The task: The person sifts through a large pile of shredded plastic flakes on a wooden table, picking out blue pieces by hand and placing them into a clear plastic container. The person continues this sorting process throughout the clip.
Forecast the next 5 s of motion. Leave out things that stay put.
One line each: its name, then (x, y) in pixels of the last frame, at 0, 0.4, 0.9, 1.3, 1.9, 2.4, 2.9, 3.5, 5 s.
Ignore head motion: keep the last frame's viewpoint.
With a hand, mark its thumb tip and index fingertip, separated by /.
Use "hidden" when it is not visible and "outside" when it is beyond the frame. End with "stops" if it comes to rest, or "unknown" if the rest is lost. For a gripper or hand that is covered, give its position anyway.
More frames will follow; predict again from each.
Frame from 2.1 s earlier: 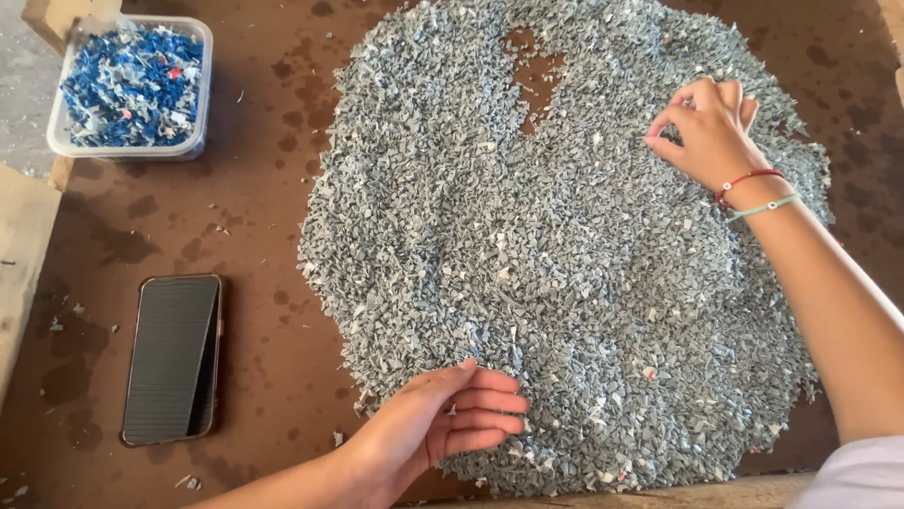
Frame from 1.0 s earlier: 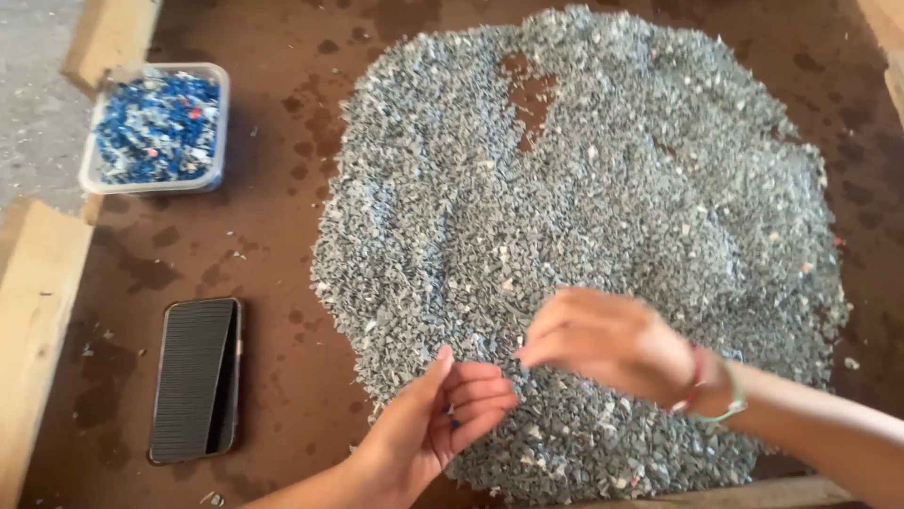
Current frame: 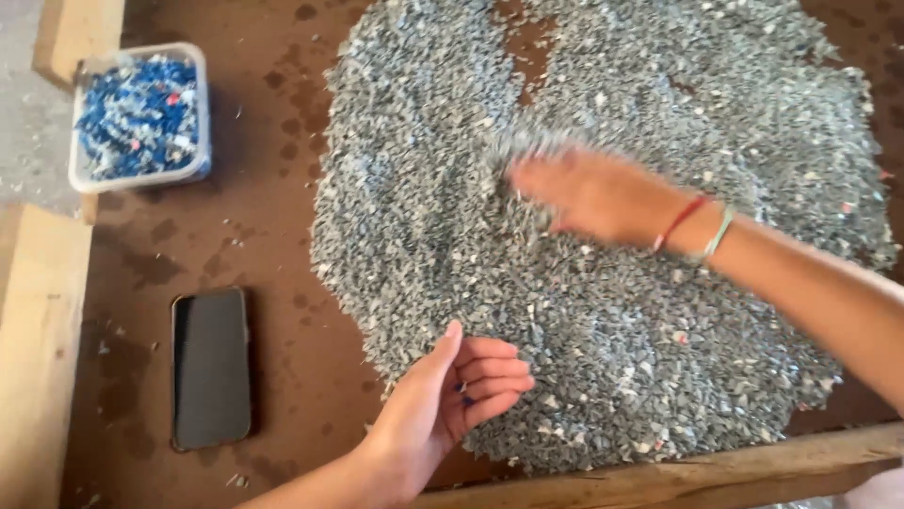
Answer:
pile of grey plastic flakes: (593, 212) (586, 206) (584, 205) (586, 204) (589, 212) (589, 208) (589, 210) (588, 214) (476, 241)
left hand: (453, 324)/(514, 351) (450, 320)/(516, 355) (453, 321)/(518, 355) (451, 320)/(517, 352) (452, 322)/(516, 351) (446, 323)/(505, 351) (449, 324)/(508, 354) (450, 319)/(511, 350) (513, 378)/(482, 422)
right hand: (546, 215)/(504, 183) (608, 118)/(602, 67) (600, 249)/(590, 232) (633, 211)/(600, 179) (665, 230)/(673, 165) (608, 329)/(556, 239) (664, 172)/(683, 123) (611, 267)/(561, 270) (568, 417)/(521, 407)

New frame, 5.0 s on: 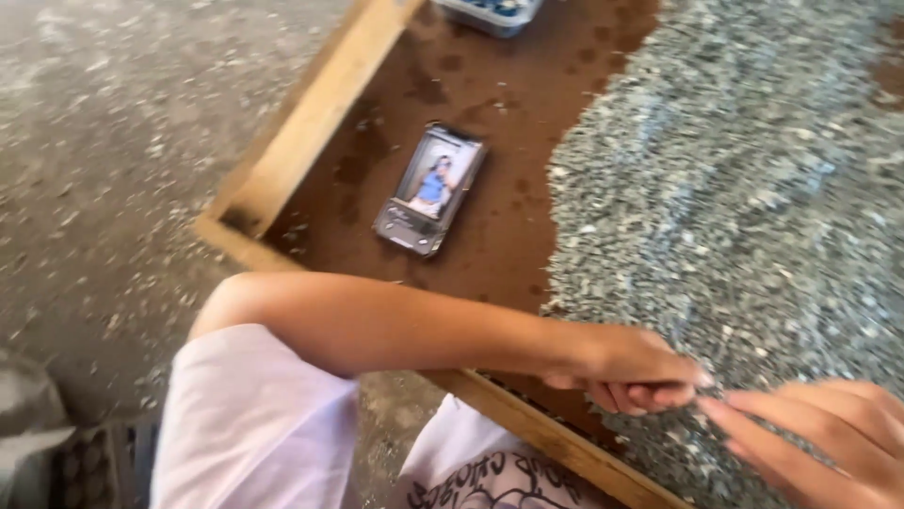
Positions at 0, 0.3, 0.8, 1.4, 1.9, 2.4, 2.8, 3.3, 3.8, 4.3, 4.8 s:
pile of grey plastic flakes: (763, 226) (763, 226) (763, 226) (763, 226) (901, 311) outside (826, 298) (884, 292) (846, 284) stops
left hand: (706, 380)/(651, 394) (670, 200)/(626, 222) outside outside/(650, 75) (708, 410)/(692, 460) (698, 409)/(688, 459) (691, 420)/(692, 469) (687, 418)/(687, 464) (692, 420)/(694, 466) (697, 407)/(699, 456) (697, 408)/(698, 451)
right hand: (736, 450)/(702, 409) (834, 429)/(797, 399) (855, 431)/(834, 389) outside outside (803, 396)/(776, 286) outside (761, 326)/(744, 234) outside outside outside

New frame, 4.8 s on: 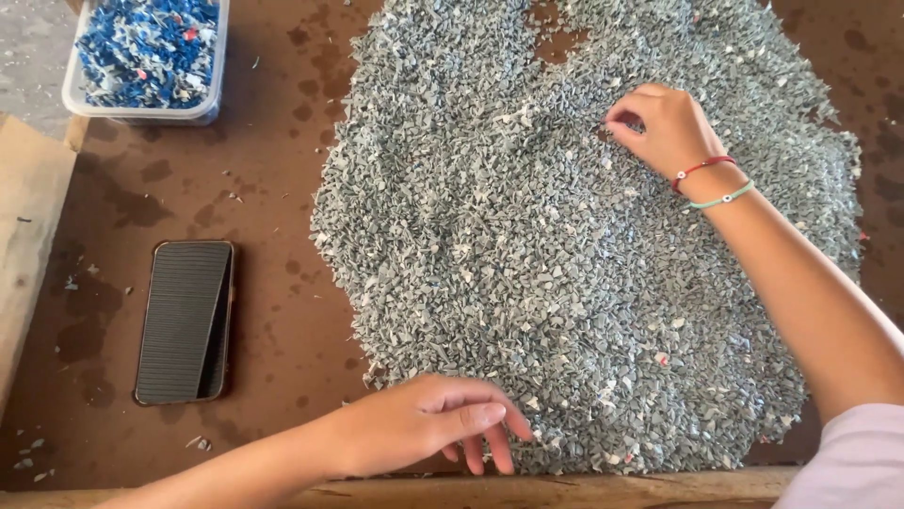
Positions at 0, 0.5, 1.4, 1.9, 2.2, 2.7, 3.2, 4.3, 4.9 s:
left hand: (503, 412)/(527, 441) (503, 406)/(526, 441) (500, 408)/(524, 442) (446, 327)/(512, 364) (451, 335)/(482, 362) (444, 320)/(496, 350) (436, 309)/(490, 340) (470, 351)/(492, 374) (466, 346)/(507, 379)
right hand: (611, 125)/(613, 129) (641, 120)/(656, 146) (651, 157)/(647, 148) (577, 311)/(546, 303) (457, 401)/(463, 389) (584, 164)/(583, 157) (577, 160)/(577, 156) (472, 400)/(468, 379) (490, 264)/(452, 221)

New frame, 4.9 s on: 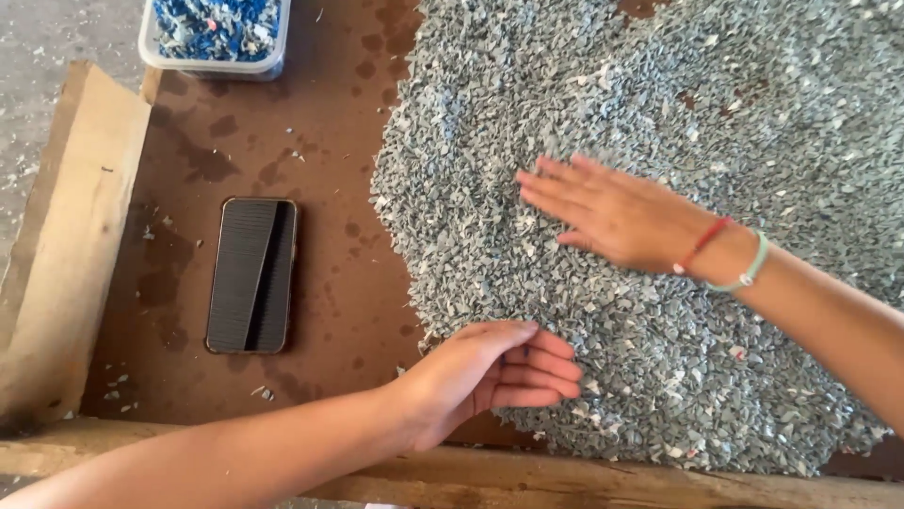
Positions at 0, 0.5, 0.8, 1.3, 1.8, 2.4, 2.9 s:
small bunch of blue plastic flakes: hidden (520, 348) (522, 350) (521, 353) (528, 361) (530, 375) (537, 370)
left hand: (534, 324)/(575, 361) (527, 318)/(572, 358) (528, 322)/(575, 361) (530, 324)/(572, 362) (541, 335)/(579, 373) (543, 345)/(583, 389) (546, 340)/(587, 384)
right hand: (558, 239)/(520, 190) (650, 115)/(649, 48) (591, 131)/(570, 79) (526, 160)/(510, 83) (663, 47)/outside (541, 314)/(498, 228) (696, 51)/(683, 6)

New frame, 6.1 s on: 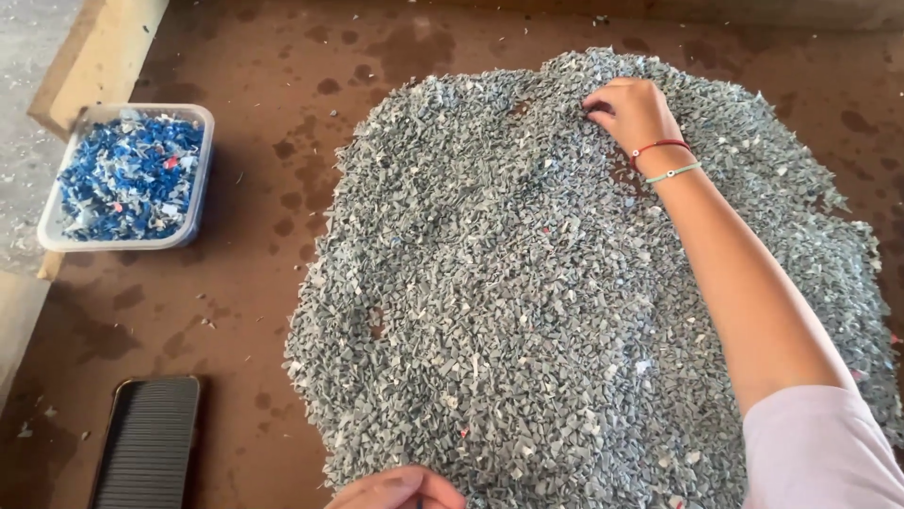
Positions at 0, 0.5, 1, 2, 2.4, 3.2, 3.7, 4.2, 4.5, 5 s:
small bunch of blue plastic flakes: hidden (420, 504) outside outside outside (411, 505) (412, 503) outside outside outside
right hand: (590, 116)/(586, 106) (616, 116)/(611, 113) (643, 197)/(633, 169) outside (523, 101)/(521, 97) (511, 109)/(509, 107) (523, 107)/(520, 101) (528, 173)/(528, 163) (534, 326)/(558, 323) (601, 390)/(600, 386)

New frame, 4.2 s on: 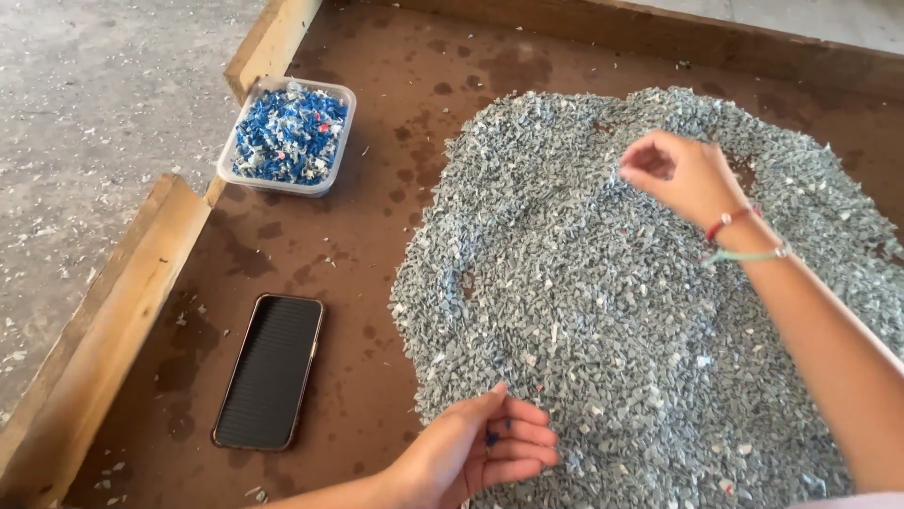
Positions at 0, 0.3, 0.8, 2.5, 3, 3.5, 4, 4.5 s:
small bunch of blue plastic flakes: (496, 434) (497, 433) (501, 438) (505, 471) (503, 464) (500, 457) stops
left hand: (502, 383)/(545, 424) (505, 380)/(549, 423) (513, 387)/(551, 427) (527, 420)/(556, 469) (500, 419)/(540, 452) (490, 412)/(531, 441) (515, 398)/(547, 448) (516, 403)/(556, 451)
right hand: (625, 173)/(624, 166) (627, 293)/(651, 291) (676, 361)/(675, 356) (610, 312)/(570, 304) (675, 127)/(676, 110) (687, 116)/(686, 110) (757, 228)/(750, 207) (741, 260)/(736, 257)

